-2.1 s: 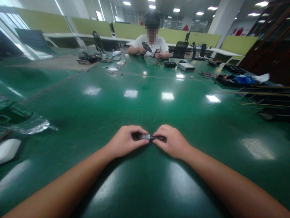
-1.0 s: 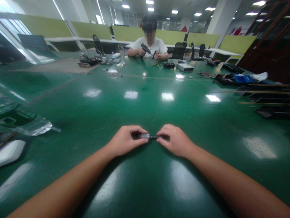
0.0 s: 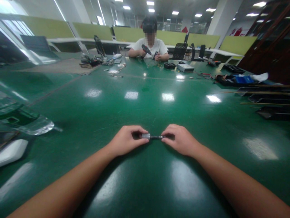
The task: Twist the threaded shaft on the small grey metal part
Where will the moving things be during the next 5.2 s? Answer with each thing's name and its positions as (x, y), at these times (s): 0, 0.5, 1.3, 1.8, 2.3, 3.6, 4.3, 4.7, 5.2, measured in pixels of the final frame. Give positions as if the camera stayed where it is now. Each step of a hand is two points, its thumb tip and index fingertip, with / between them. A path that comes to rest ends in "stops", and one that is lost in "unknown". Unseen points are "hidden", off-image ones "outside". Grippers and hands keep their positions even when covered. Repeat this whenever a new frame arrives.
right hand: (163, 140)/(161, 139) (168, 139)/(166, 138) (154, 142)/(153, 140) (154, 142)/(153, 139) (157, 141)/(155, 139) (162, 140)/(161, 140) (165, 140)/(163, 139) (170, 138)/(168, 137) (154, 142)/(154, 140)

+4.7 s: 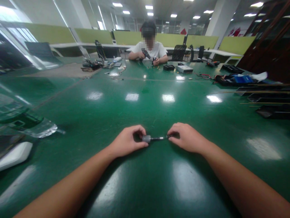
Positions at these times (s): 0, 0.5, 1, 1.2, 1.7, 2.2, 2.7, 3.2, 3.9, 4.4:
right hand: (170, 139)/(168, 138) (155, 142)/(154, 140) stops

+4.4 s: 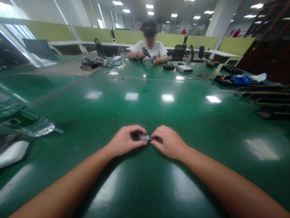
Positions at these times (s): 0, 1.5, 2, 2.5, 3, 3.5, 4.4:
right hand: (152, 142)/(152, 140) (156, 142)/(155, 141) (158, 142)/(157, 141) (159, 142)/(158, 140) (161, 141)/(160, 140) (164, 140)/(162, 139) (152, 142)/(152, 140)

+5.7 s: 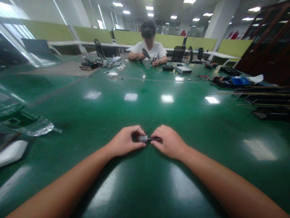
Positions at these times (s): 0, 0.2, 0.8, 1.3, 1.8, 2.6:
right hand: (152, 142)/(152, 140) (153, 142)/(153, 140) (155, 142)/(154, 140) (156, 142)/(156, 140) (158, 141)/(158, 140) (160, 141)/(159, 140)

